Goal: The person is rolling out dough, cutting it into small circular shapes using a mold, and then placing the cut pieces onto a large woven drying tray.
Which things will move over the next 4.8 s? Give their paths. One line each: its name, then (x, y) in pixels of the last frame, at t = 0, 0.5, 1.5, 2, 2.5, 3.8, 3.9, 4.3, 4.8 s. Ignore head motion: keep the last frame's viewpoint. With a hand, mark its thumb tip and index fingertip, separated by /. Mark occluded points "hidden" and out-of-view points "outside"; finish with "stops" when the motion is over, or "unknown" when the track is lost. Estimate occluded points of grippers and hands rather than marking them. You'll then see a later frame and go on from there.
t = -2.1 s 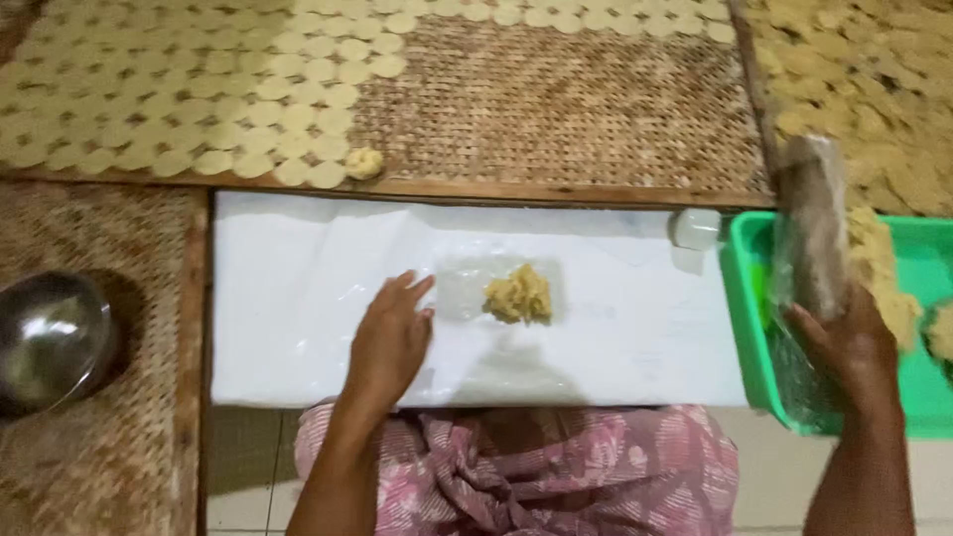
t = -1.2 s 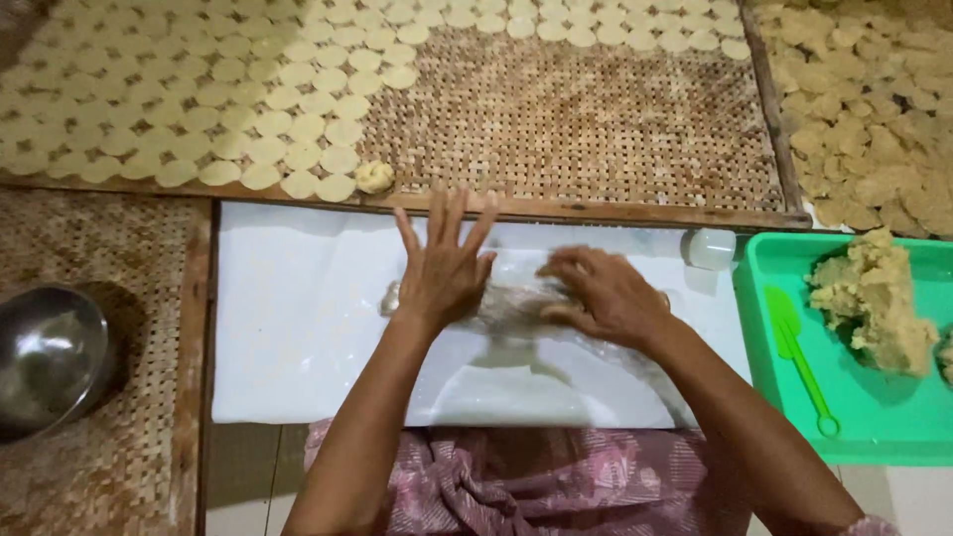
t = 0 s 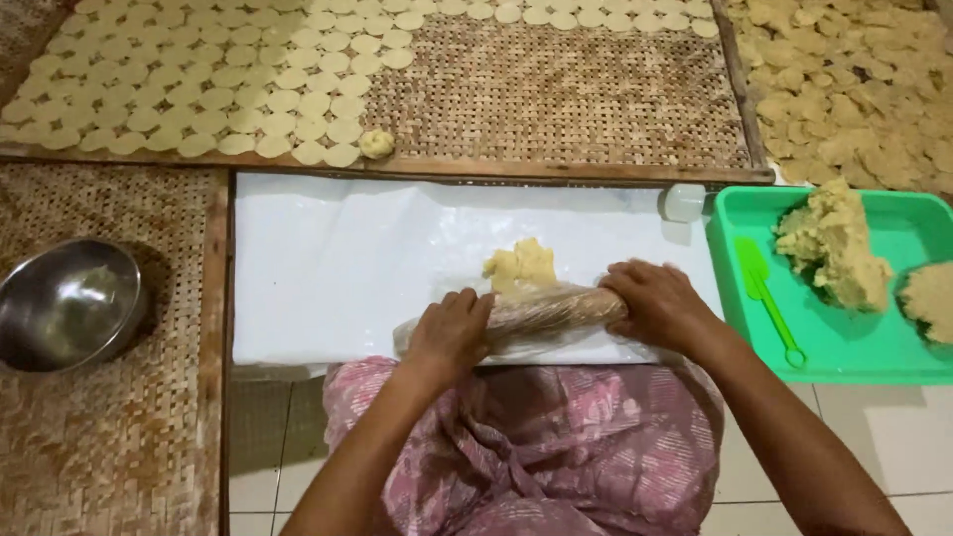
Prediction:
plastic-wrapped wooden rolling pin: (533, 314) (545, 273) (533, 294) (533, 288) (509, 290) (500, 303) (498, 298) (509, 323) (521, 258)
left hand: (487, 352)/(488, 297) (485, 338)/(476, 293) (464, 329)/(473, 280) (469, 335)/(474, 286) (469, 322)/(472, 274) (479, 306)/(457, 270) (481, 317)/(458, 276) (480, 346)/(469, 303) (484, 288)/(471, 246)
right hand: (608, 333)/(597, 285) (641, 281)/(671, 244) (650, 252)/(650, 254) (680, 268)/(660, 247) (616, 273)/(619, 255) (596, 281)/(592, 246) (596, 287)/(597, 247) (554, 346)/(548, 284) (577, 290)/(590, 245)

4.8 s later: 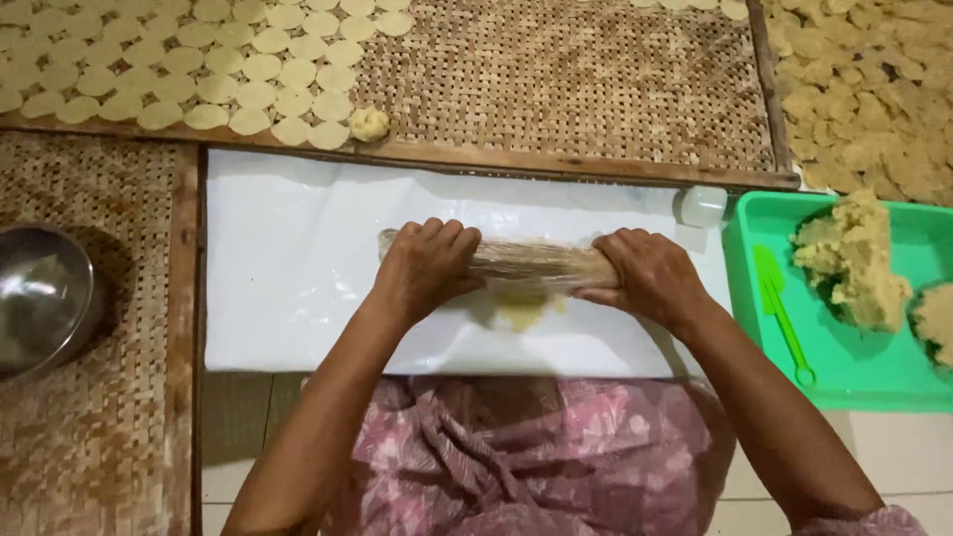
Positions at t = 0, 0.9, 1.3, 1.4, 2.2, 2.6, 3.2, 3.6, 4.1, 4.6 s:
plastic-wrapped wooden rolling pin: (521, 262) (508, 270) (509, 277) (508, 279) (512, 266) (511, 254) (505, 276) (506, 285) (509, 301) (512, 319)
left hand: (479, 292)/(467, 247) (463, 264)/(453, 237) (464, 277)/(452, 245) (465, 281)/(452, 247) (468, 246)/(456, 199) (467, 211)/(466, 149) (466, 265)/(452, 243) (466, 283)/(450, 254) (468, 310)/(451, 273) (468, 334)/(452, 291)
right hand: (579, 299)/(597, 251) (593, 242)/(576, 224) (602, 259)/(586, 237) (603, 261)/(589, 237) (594, 232)/(578, 215) (586, 208)/(573, 202) (584, 247)/(570, 235) (589, 267)/(576, 247) (594, 287)/(580, 255) (597, 306)/(586, 268)

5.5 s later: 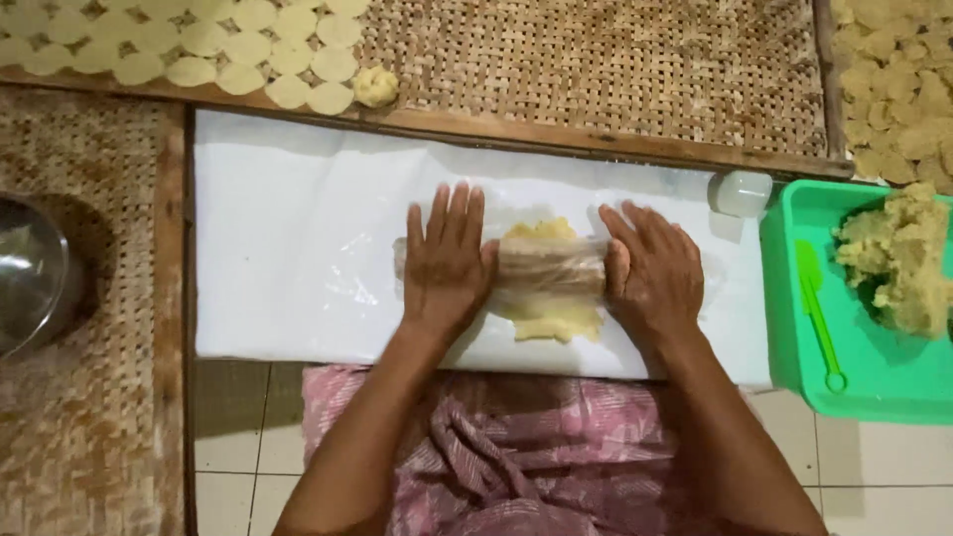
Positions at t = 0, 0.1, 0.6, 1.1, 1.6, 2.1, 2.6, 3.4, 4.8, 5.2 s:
plastic-wrapped wooden rolling pin: (536, 268) (534, 250) (532, 233) (525, 260) (520, 275) (523, 307) (542, 307) (547, 320) (538, 271) (532, 263)
left hand: (492, 248)/(472, 194) (490, 215)/(477, 156) (496, 164)/(490, 96) (480, 245)/(460, 211) (476, 271)/(455, 236) (482, 332)/(462, 283) (467, 330)/(464, 279) (469, 340)/(474, 290) (470, 264)/(476, 244) (485, 236)/(465, 236)
right hand: (615, 245)/(611, 209) (612, 218)/(605, 184) (588, 179)/(593, 137) (592, 237)/(578, 197) (591, 255)/(574, 226) (601, 318)/(597, 266) (623, 333)/(636, 279) (633, 350)/(632, 304) (618, 302)/(623, 249) (628, 241)/(626, 247)

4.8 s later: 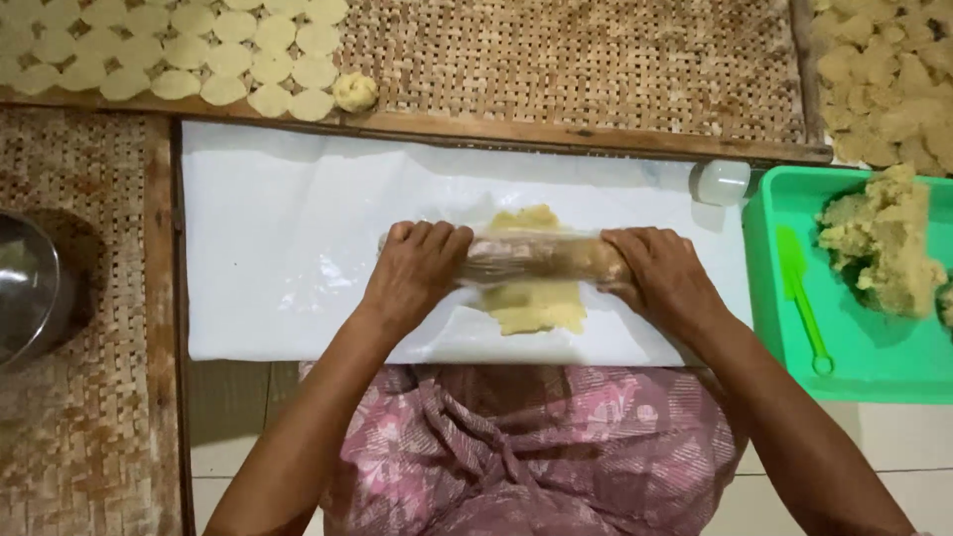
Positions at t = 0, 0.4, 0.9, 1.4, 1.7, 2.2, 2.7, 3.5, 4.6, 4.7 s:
plastic-wrapped wooden rolling pin: (524, 256) (519, 249) (523, 232) (518, 254) (517, 266) (518, 277) (524, 301) (522, 222) (538, 269) (542, 272)
left hand: (457, 252)/(461, 231) (471, 224)/(452, 225) (461, 201)/(463, 155) (465, 248)/(449, 228) (471, 270)/(453, 241) (474, 289)/(457, 265) (477, 328)/(458, 285) (456, 168)/(463, 94) (477, 284)/(459, 252) (475, 285)/(457, 255)
right hand: (606, 285)/(608, 230) (614, 223)/(613, 230) (612, 191)/(591, 186) (618, 234)/(604, 214) (619, 251)/(607, 225) (624, 273)/(616, 243) (623, 311)/(629, 270) (614, 163)/(613, 179) (622, 312)/(636, 247) (645, 307)/(644, 249)

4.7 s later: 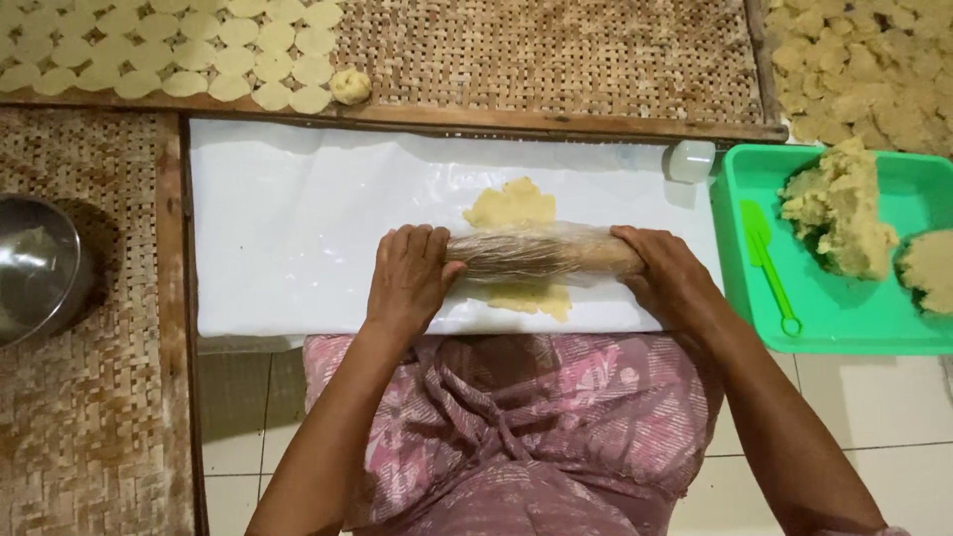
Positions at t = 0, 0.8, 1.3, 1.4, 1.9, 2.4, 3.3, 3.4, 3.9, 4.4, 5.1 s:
plastic-wrapped wooden rolling pin: (524, 253) (529, 259) (517, 256) (515, 261) (506, 266) (520, 273) (511, 242) (508, 247) (518, 315) (521, 323) (515, 279)
left hand: (463, 267)/(445, 238) (461, 268)/(447, 240) (459, 267)/(444, 236) (458, 267)/(444, 237) (460, 275)/(443, 246) (459, 296)/(452, 250) (464, 210)/(451, 220) (463, 222)/(446, 232) (489, 303)/(454, 301) (469, 298)/(456, 302) (472, 255)/(464, 219)
right hand: (620, 284)/(616, 230) (661, 259)/(654, 258) (632, 261)/(641, 235) (629, 255)/(628, 243) (552, 292)/(551, 235) (588, 304)/(594, 255) (574, 227)/(584, 221) (573, 236)/(587, 231) (584, 343)/(601, 296) (602, 292)/(601, 301) (598, 243)/(580, 232)

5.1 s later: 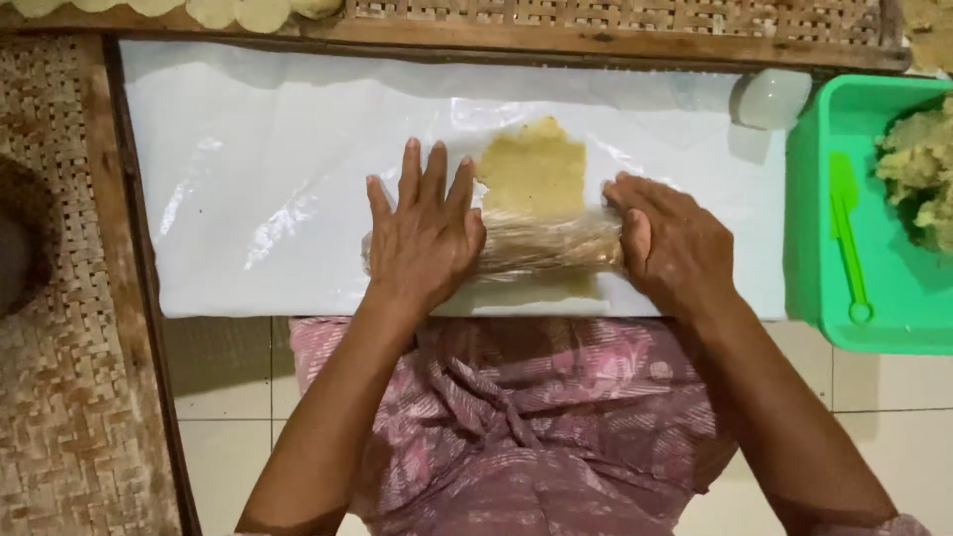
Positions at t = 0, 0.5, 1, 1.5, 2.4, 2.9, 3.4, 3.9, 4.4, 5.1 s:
plastic-wrapped wooden rolling pin: (524, 246) (524, 253) (529, 288) (528, 255) (519, 220) (520, 172) (517, 196) (513, 209) (512, 219) (510, 228)
left hand: (473, 213)/(465, 162) (471, 229)/(452, 189) (494, 285)/(456, 212) (478, 280)/(469, 216) (451, 189)/(459, 111) (433, 107)/(445, 76) (455, 173)/(427, 131) (454, 191)/(428, 160) (453, 202)/(430, 176) (451, 221)/(428, 188)
right hand: (635, 209)/(611, 189) (638, 233)/(620, 194) (600, 308)/(633, 232) (607, 294)/(622, 228) (628, 179)/(631, 206) (626, 97)/(635, 120) (617, 156)/(590, 147) (612, 173)/(588, 161) (609, 192)/(590, 171) (610, 213)/(593, 181)

